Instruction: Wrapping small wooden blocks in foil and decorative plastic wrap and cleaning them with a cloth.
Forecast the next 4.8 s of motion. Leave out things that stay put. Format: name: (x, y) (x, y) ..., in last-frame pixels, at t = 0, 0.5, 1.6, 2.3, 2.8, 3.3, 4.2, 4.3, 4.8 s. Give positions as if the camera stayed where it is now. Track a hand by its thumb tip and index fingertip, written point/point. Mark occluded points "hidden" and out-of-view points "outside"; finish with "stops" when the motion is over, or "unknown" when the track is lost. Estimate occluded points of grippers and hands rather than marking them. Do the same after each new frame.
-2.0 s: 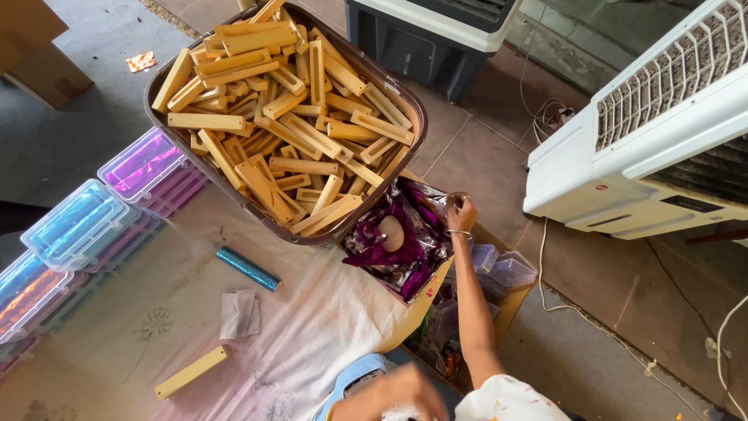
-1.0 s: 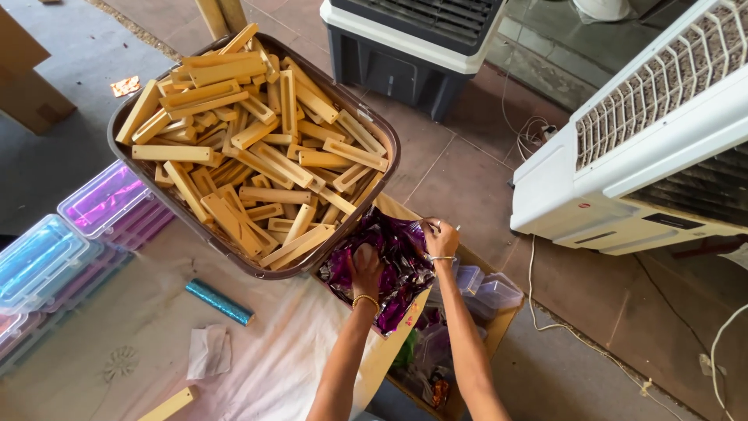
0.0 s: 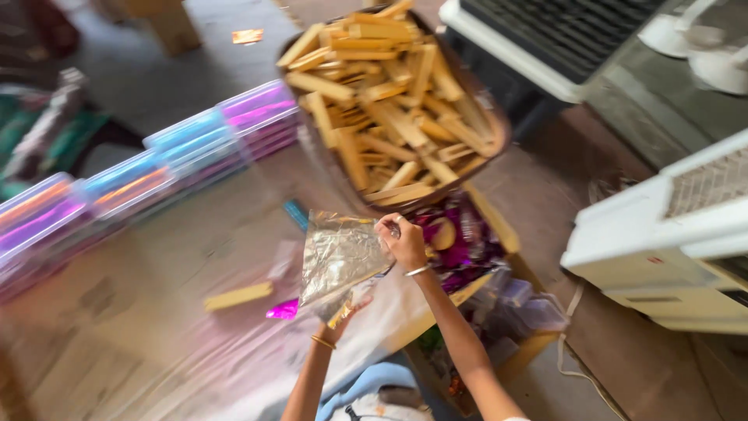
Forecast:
purple and silver foil sheet: (337, 260) (266, 324) (279, 320) (275, 328) (274, 342) (268, 340) (288, 320) (286, 322) (273, 321)
small wooden block: (238, 296) (238, 296) (238, 296) (238, 296) (243, 291) (254, 288) (255, 299) (251, 298) (241, 297)
left hand: (355, 296)/(362, 293) (228, 384)/(268, 367) (254, 334)/(225, 329) (274, 324)/(247, 311) (274, 360)/(243, 328) (270, 347)/(228, 333) (289, 336)/(252, 318) stops
right hand: (379, 222)/(382, 221) (273, 276)/(278, 272) (268, 283)/(270, 274) (265, 293)/(274, 284) (275, 286)/(263, 261) (283, 282)/(278, 274) (285, 291)/(277, 283) (280, 288)/(270, 281) (270, 283)/(260, 276)

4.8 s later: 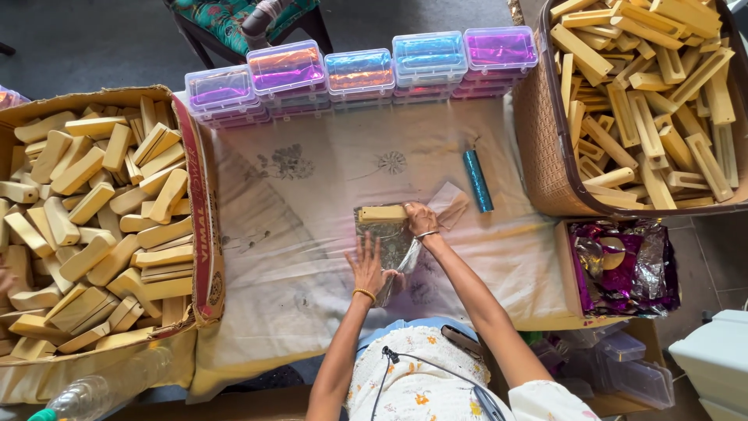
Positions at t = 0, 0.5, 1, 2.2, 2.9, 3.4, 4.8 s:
left hand: (397, 273)/(375, 235) (399, 271)/(420, 260) (400, 277)/(399, 278) (407, 277)/(410, 269) (409, 295)/(423, 270) (401, 253)/(396, 243) (379, 224)/(380, 219)
right hand: (407, 216)/(403, 205) (405, 220)/(402, 206) (405, 220)/(402, 206) (389, 219)/(389, 198) (392, 233)/(392, 210) (393, 229)/(392, 214) (391, 231)/(396, 217)

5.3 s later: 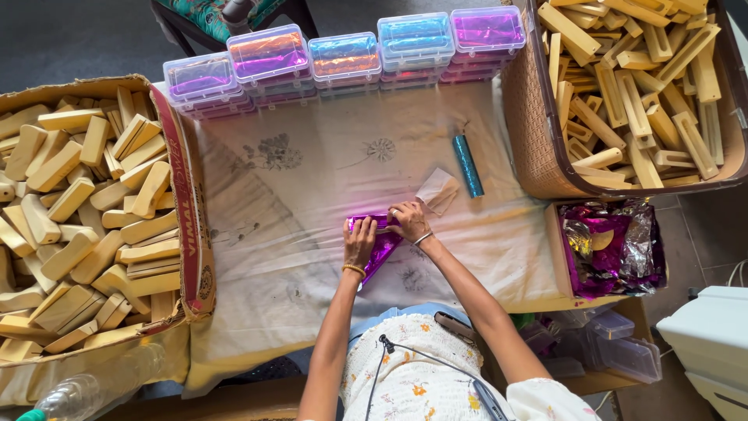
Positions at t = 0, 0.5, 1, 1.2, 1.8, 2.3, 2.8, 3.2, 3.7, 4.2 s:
left hand: (372, 232)/(374, 220) (396, 266)/(377, 248) (399, 261)/(398, 259) (391, 262)/(384, 247) (380, 252)/(381, 228) (387, 258)/(381, 224) (374, 256)/(371, 231) (378, 245)/(374, 233) (373, 223)/(375, 220) (370, 226)/(372, 207)

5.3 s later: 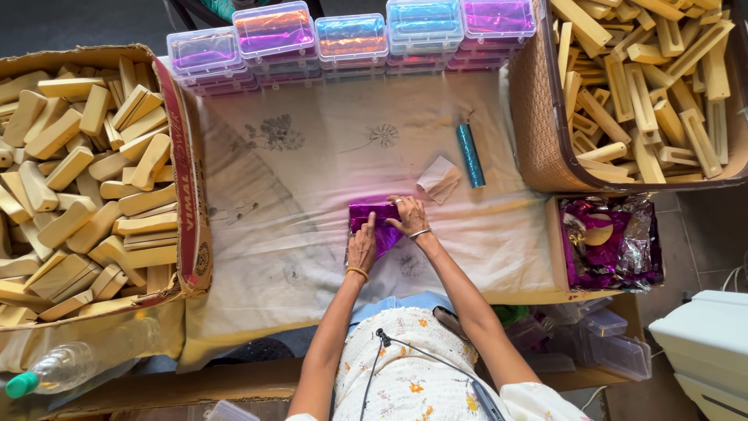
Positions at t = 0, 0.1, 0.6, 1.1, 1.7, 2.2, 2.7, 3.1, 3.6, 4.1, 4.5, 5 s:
left hand: (369, 237)/(373, 211) (368, 235)/(369, 213) (371, 237)/(372, 219) (374, 239)/(371, 224) (374, 239)/(366, 218) (359, 220)/(345, 209) (366, 211)/(367, 203) (366, 223)/(348, 192) (374, 232)/(374, 219) (372, 238)/(376, 204) (371, 235)/(379, 206) (388, 251)/(401, 239)
right hand: (386, 221)/(388, 198) (388, 220)/(388, 200) (388, 221)/(388, 199) (387, 210)/(383, 192) (390, 210)/(385, 197) (388, 209)/(384, 201) (379, 224)/(383, 203) (379, 219)/(388, 203) (390, 219)/(385, 205) (397, 209)/(392, 195) (387, 212)/(392, 200) (386, 219)/(391, 199)

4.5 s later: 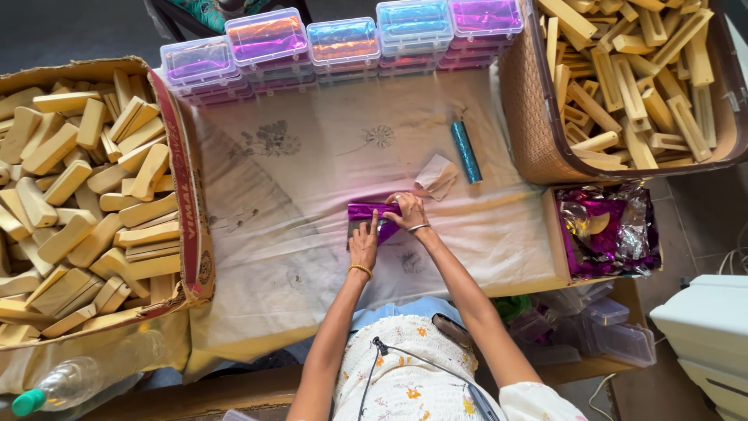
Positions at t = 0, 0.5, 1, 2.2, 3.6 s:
purple and silver foil sheet: (376, 219) (375, 222) (374, 223) (371, 219) (401, 168)
left hand: (369, 237)/(376, 209) (386, 252)/(398, 240) (402, 267)/(395, 236) (382, 258)/(375, 226) (382, 289)/(373, 250)
right hand: (383, 214)/(389, 202) (383, 220)/(387, 201) (388, 223)/(388, 206) (382, 223)/(385, 206) (412, 183)/(413, 168)

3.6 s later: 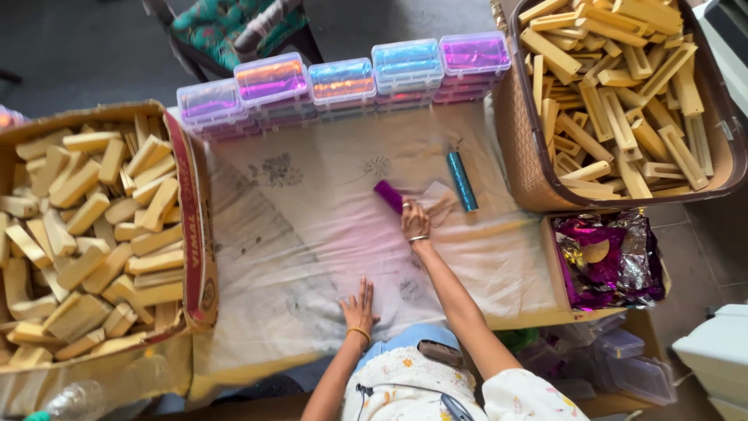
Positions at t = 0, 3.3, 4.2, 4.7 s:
purple and silver foil sheet: (392, 198) (418, 192) stops
clear plastic box with hinged lid: hidden (597, 279) (372, 230) (380, 220)
left hand: (380, 319)/(370, 279) (459, 281)/(444, 256) (361, 242)/(347, 216) (376, 262)/(354, 218)
right hand: (406, 211)/(406, 196) (572, 343)/(590, 318) (373, 262)/(384, 242) (400, 239)/(402, 229)

